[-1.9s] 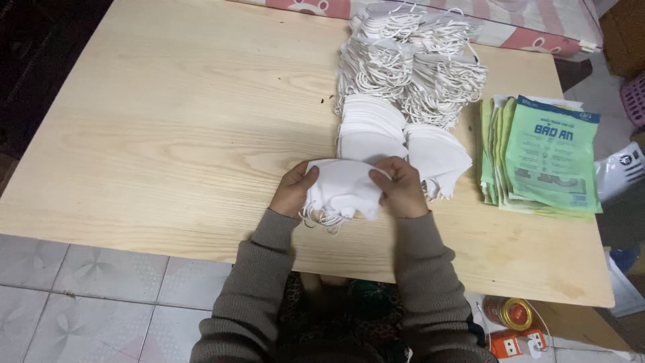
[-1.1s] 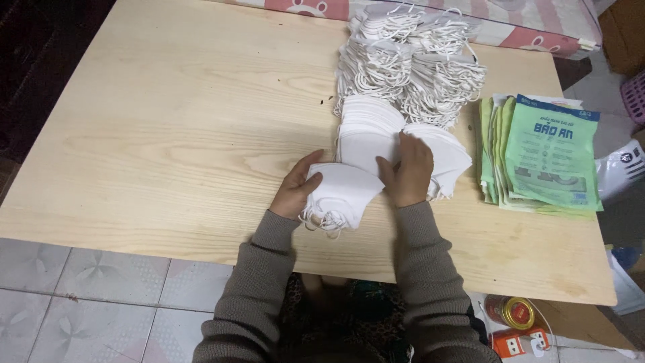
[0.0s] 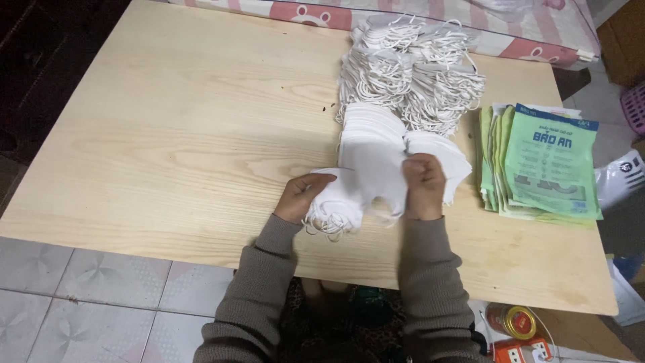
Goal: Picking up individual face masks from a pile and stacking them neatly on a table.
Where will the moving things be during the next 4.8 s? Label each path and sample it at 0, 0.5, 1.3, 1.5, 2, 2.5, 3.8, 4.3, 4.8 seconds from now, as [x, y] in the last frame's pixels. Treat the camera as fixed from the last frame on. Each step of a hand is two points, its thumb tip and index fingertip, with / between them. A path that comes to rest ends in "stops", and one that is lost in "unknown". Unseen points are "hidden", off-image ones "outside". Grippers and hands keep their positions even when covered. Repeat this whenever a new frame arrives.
white face mask: [378, 179] [345, 189] hidden hidden hidden hidden hidden hidden hidden
white face mask: hidden hidden [358, 180] [347, 188] [347, 193] [347, 194] hidden hidden hidden
white face mask: hidden hidden hidden hidden [368, 154] [372, 159] [346, 191] [353, 191] [346, 196]
left hand: [327, 180]/[332, 175] [322, 173]/[332, 173] [320, 171]/[329, 174] [320, 167]/[333, 174] [328, 176]/[334, 175] [326, 177]/[333, 175] [324, 173]/[333, 179] [322, 172]/[333, 178] [328, 178]/[333, 178]
right hand: [411, 161]/[413, 158] [378, 171]/[376, 163] [388, 168]/[385, 159] [379, 170]/[375, 162] [380, 159]/[398, 139] [396, 154]/[401, 153] [371, 173]/[375, 169] [383, 171]/[385, 170] [385, 160]/[389, 158]

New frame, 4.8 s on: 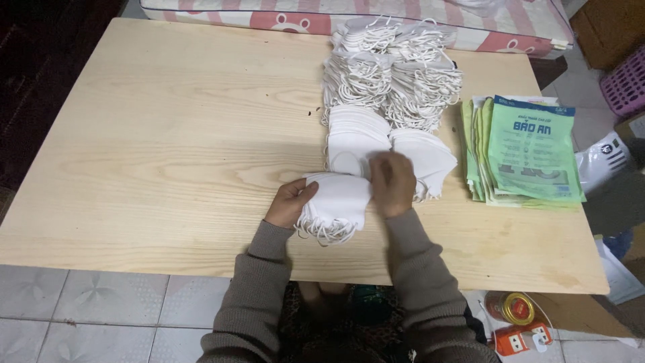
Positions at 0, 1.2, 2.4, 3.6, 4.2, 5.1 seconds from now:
white face mask: [356, 153] [371, 177] hidden hidden hidden hidden
white face mask: hidden hidden [353, 154] [353, 154] [377, 145] [336, 189]
right hand: [372, 159]/[375, 157] [399, 164]/[405, 159] unknown

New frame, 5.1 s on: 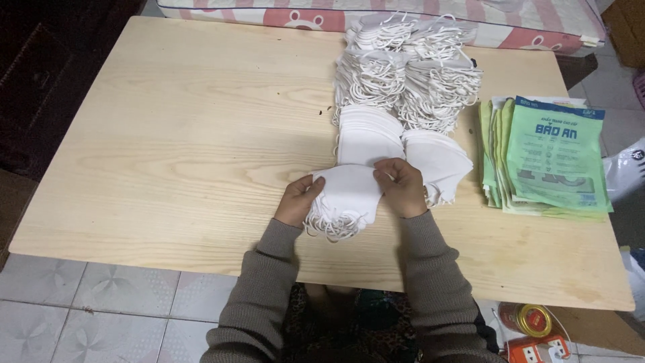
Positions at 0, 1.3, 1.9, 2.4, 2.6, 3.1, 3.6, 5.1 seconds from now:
thick stack of white face masks: [341, 204] [341, 200] [335, 197] [324, 205] [331, 204] [338, 198] [338, 199] [330, 209]
white face mask: hidden [361, 149] [368, 150] [358, 174] [343, 187] [342, 190] hidden hidden
white face mask: hidden hidden hidden hidden hidden [361, 145] [374, 142] hidden
right hand: [377, 171]/[377, 163] [380, 158]/[390, 139] [397, 152]/[400, 147] [379, 164]/[386, 157] [366, 172]/[370, 166] [381, 152]/[389, 141] [396, 145]/[409, 142] [367, 169]/[373, 162]

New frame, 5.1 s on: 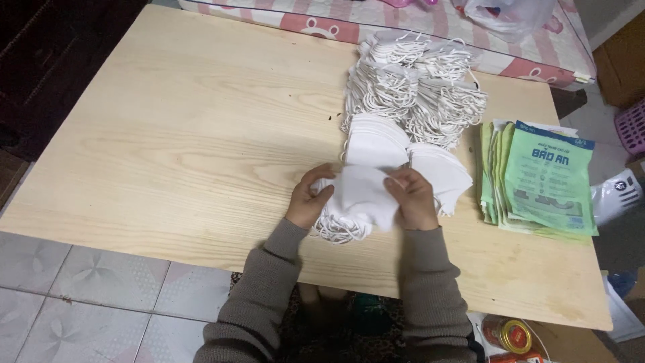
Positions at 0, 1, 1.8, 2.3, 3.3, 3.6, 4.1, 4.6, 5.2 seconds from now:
thick stack of white face masks: [341, 214] [339, 206] [339, 205] [378, 157] stops
thin stack of white face masks: [363, 194] [301, 163] [301, 167] [326, 182] [330, 195] [342, 198] [342, 194] [337, 198] [340, 201]
white face mask: hidden hidden hidden hidden [356, 196] [345, 195] [344, 192] [339, 196] hidden
white face mask: hidden hidden hidden hidden hidden hidden hidden [381, 157] [372, 187]
left hand: [333, 185]/[334, 175] [278, 164]/[279, 168] [276, 168]/[276, 170] [297, 168]/[297, 168] [314, 176]/[322, 172] [317, 176]/[326, 173] [318, 173]/[327, 167] [317, 176]/[323, 169] [324, 176]/[331, 172]
right hand: [381, 177]/[388, 171] [343, 208]/[357, 175] [346, 202]/[353, 182] [381, 163]/[401, 140] [370, 182]/[372, 176] [353, 185]/[356, 181] [394, 164]/[393, 162] [391, 167]/[408, 152] [393, 175]/[400, 170]

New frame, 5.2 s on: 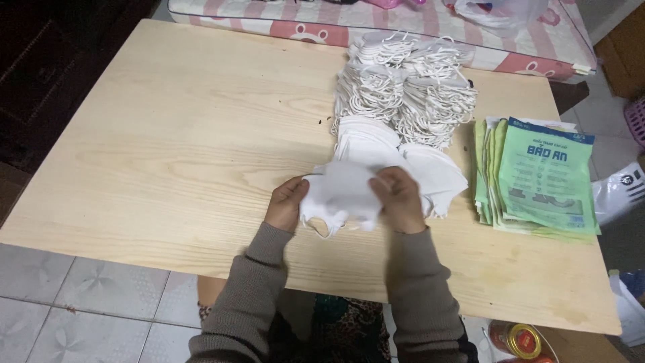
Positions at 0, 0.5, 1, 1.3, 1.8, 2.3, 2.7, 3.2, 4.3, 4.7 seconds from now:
thin stack of white face masks: [322, 206] [327, 201] [328, 204] [330, 205] [324, 203] [326, 201] [314, 196] [318, 196] [326, 199] [326, 200]
white face mask: [352, 192] [329, 198] [330, 202] [331, 202] hidden hidden hidden hidden hidden hidden
white face mask: hidden hidden hidden [372, 163] [342, 199] [328, 198] [316, 193] hidden hidden hidden
white face mask: hidden hidden hidden hidden hidden hidden [372, 165] [390, 159] [329, 196] hidden
left hand: [305, 182]/[313, 177] [305, 181]/[314, 176] [304, 184]/[310, 177] [306, 185]/[314, 178] [307, 181]/[314, 174] [311, 182]/[316, 173] [288, 182]/[292, 170] [294, 182]/[297, 171] [306, 182]/[311, 172] [307, 180]/[312, 171]
right hand: [373, 179]/[379, 173] [348, 185]/[352, 182] [378, 169]/[394, 148] [386, 163]/[394, 152] [358, 183]/[361, 176] [342, 184]/[346, 179] [379, 174]/[398, 152] [414, 161]/[422, 159] [378, 174]/[390, 156] [395, 161]/[401, 158]

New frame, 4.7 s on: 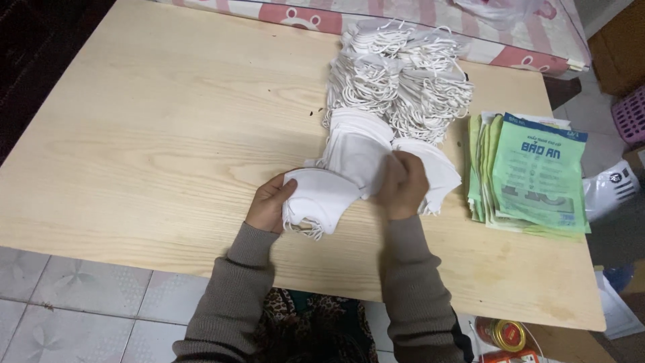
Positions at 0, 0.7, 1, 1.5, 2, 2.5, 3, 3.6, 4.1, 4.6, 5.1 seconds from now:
white face mask: [363, 161] [323, 196] [322, 196] hidden hidden hidden hidden hidden hidden hidden hidden
white face mask: hidden hidden [357, 156] [361, 162] [368, 181] [322, 197] [322, 194] hidden hidden hidden hidden
white face mask: hidden hidden hidden hidden hidden hidden [362, 156] [387, 155] [326, 193] stops
right hand: [390, 159]/[395, 155] [343, 182]/[346, 178] [368, 166]/[374, 157] [391, 160]/[395, 159] [381, 167]/[386, 164] [340, 182]/[343, 179] [376, 176]/[392, 159] [418, 158]/[427, 155] [347, 179]/[353, 170] stops

